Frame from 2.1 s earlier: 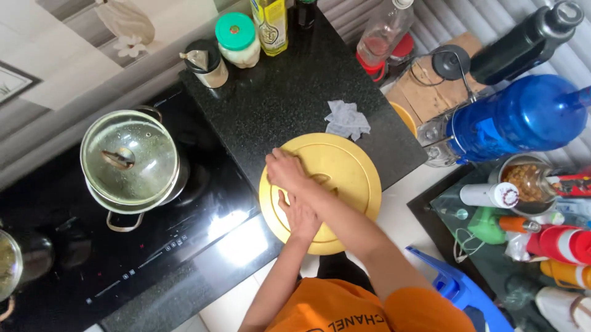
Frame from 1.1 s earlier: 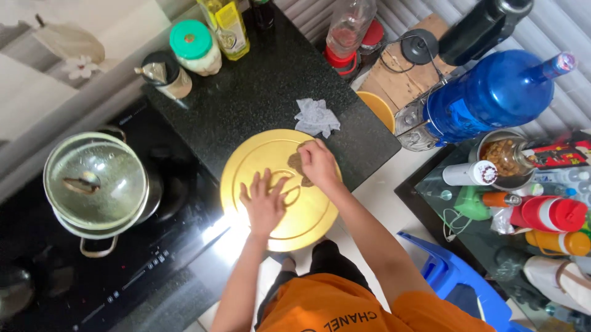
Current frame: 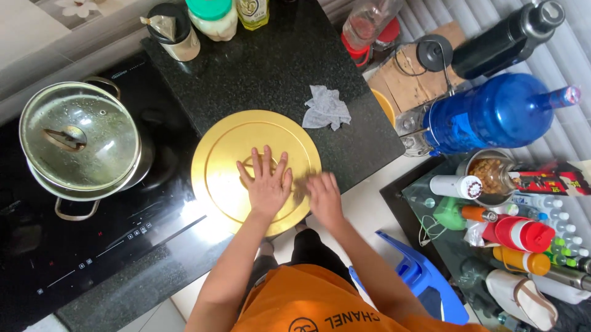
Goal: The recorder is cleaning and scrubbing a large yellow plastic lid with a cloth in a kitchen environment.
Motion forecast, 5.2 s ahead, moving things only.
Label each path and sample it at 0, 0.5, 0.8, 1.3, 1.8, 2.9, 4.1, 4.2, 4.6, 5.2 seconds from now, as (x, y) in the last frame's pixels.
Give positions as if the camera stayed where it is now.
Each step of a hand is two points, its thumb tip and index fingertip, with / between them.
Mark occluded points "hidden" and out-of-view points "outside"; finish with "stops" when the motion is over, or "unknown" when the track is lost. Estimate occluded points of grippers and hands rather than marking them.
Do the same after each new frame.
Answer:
large yellow plastic lid: (257, 172) (258, 172) (257, 174) (254, 174) (253, 174) (254, 175) (270, 177) stops
brown scrubbing cloth: (306, 186) (306, 186) (302, 160) (303, 166) (304, 164) (299, 196) (310, 193) (310, 204) (309, 194) (297, 212)
right hand: (311, 185)/(310, 179) (313, 186)/(313, 180) (309, 160)/(310, 157) (311, 169)/(310, 166) (312, 164)/(312, 162) (306, 199)/(304, 198) (315, 194)/(317, 191) (316, 201)/(320, 197) (316, 199)/(318, 197) (309, 209)/(309, 209)

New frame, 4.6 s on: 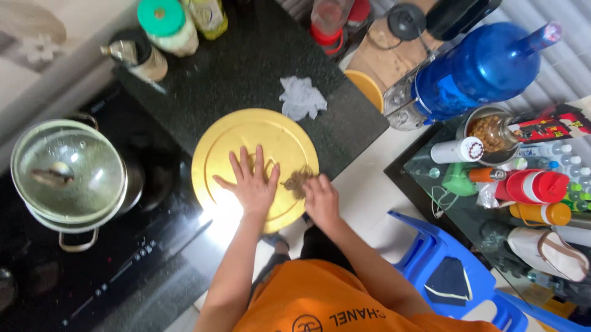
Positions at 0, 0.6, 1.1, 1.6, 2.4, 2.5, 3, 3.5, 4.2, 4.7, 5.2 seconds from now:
large yellow plastic lid: (256, 171) (255, 169) (255, 171) (256, 169) (259, 167) (260, 168) (261, 169) (260, 170) (259, 167) (258, 171) (268, 187)
brown scrubbing cloth: (298, 183) (288, 202) (291, 147) (274, 130) (300, 166) (301, 169) (291, 160) (282, 152) (290, 164) (296, 173) (283, 149)
left hand: (275, 168)/(256, 147) (276, 166)/(260, 144) (276, 168)/(261, 147) (274, 168)/(266, 146) (287, 170)/(267, 145) (288, 169)/(267, 145) (287, 170)/(267, 146) (284, 169)/(266, 148) (283, 171)/(266, 157) (281, 170)/(262, 151) (277, 173)/(259, 152)
right hand: (305, 186)/(308, 184) (300, 197)/(300, 197) (296, 150)/(300, 145) (280, 130)/(279, 120) (305, 169)/(307, 157) (306, 172)/(308, 166) (278, 129)/(276, 125) (282, 144)/(291, 130) (252, 133)/(243, 123) (303, 171)/(309, 166) (282, 160)/(283, 144)

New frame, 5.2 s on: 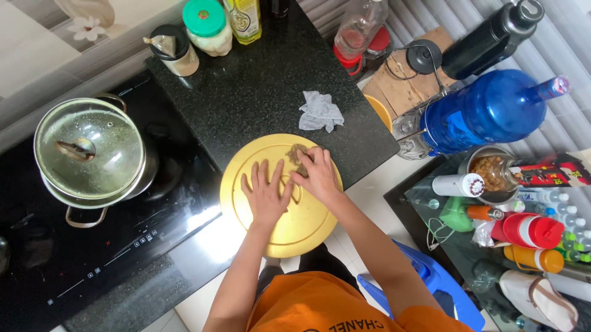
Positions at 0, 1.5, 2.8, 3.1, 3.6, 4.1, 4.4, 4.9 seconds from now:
large yellow plastic lid: (281, 195) (281, 189) (294, 194) (295, 198) (293, 186) (293, 184) (294, 184) (296, 189)
brown scrubbing cloth: (298, 159) (280, 137) hidden (296, 165) (300, 163) (303, 161) (331, 182) (323, 164)
left hand: (291, 181)/(275, 160) (287, 182)/(278, 169) (288, 185)/(283, 166) (287, 182)/(282, 165) (283, 185)/(279, 158) (282, 188)/(278, 158) (281, 184)/(278, 156) (300, 176)/(291, 156)
right hand: (296, 169)/(298, 154) (272, 153)/(272, 144) (289, 154)/(288, 148) (292, 163)/(296, 160) (318, 153)/(320, 149) (305, 157)/(304, 149) (336, 174)/(339, 172) (324, 158)/(325, 157)

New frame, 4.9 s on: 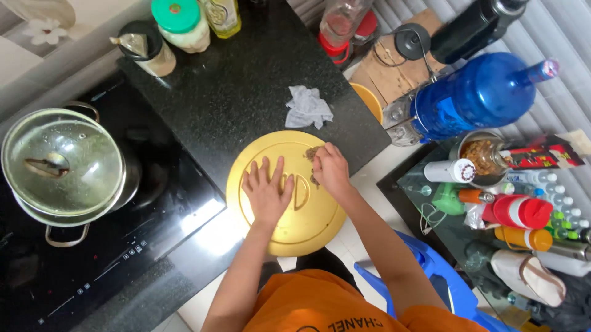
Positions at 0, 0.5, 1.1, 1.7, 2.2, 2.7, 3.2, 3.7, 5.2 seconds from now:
large yellow plastic lid: (287, 192) (286, 192) (286, 191) (285, 187) (288, 185) (287, 183) (288, 180) (287, 179) (285, 175)
brown scrubbing cloth: (314, 163) (305, 152) (309, 174) (312, 197) (308, 172) (310, 190) (299, 175) (313, 179) (303, 173)
right hand: (314, 157)/(315, 156) (306, 156)/(305, 155) (308, 154)/(308, 149) (311, 200)/(313, 199) (305, 186)/(298, 174) (310, 199)/(306, 189) (297, 177)/(302, 168) (304, 190)/(303, 171) (293, 176)/(287, 159)

